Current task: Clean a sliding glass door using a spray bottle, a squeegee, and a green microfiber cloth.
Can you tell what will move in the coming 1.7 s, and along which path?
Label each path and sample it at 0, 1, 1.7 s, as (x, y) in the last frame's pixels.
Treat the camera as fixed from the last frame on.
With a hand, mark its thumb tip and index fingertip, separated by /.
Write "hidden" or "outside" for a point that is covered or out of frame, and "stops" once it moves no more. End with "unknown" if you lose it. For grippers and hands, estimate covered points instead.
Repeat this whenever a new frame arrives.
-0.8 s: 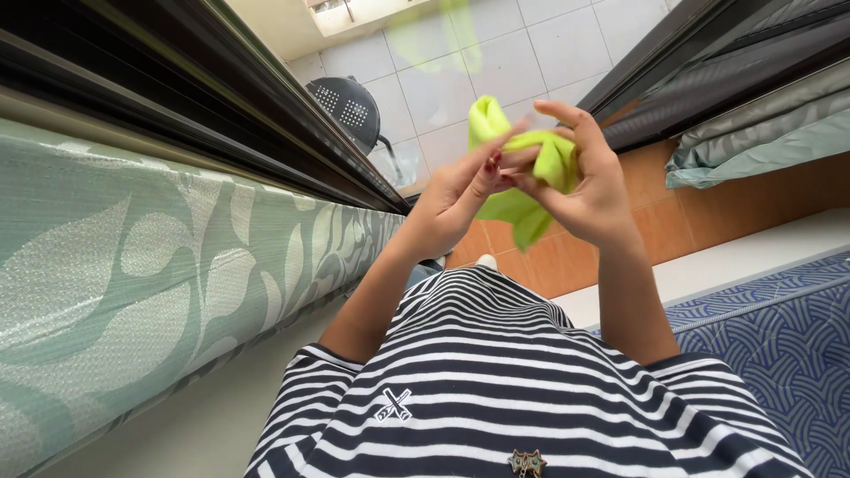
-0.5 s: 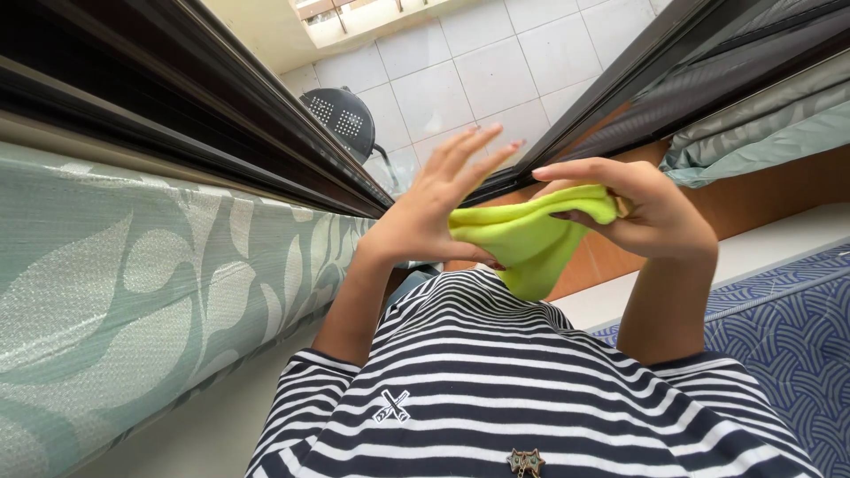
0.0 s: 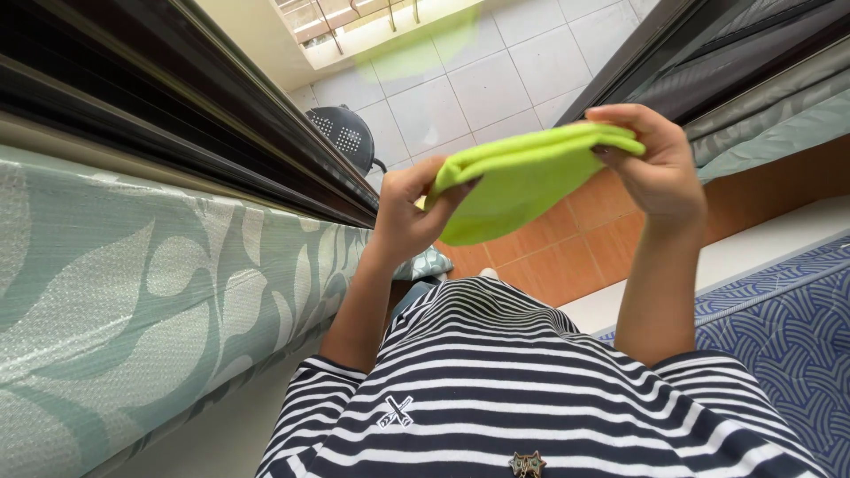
green microfiber cloth: (525, 179) (720, 12) outside
left hand: (470, 187)/(477, 167) (381, 191)/(372, 170) (350, 124)/(318, 102)
right hand: (596, 152)/(590, 119) (618, 16)/outside (549, 17)/outside

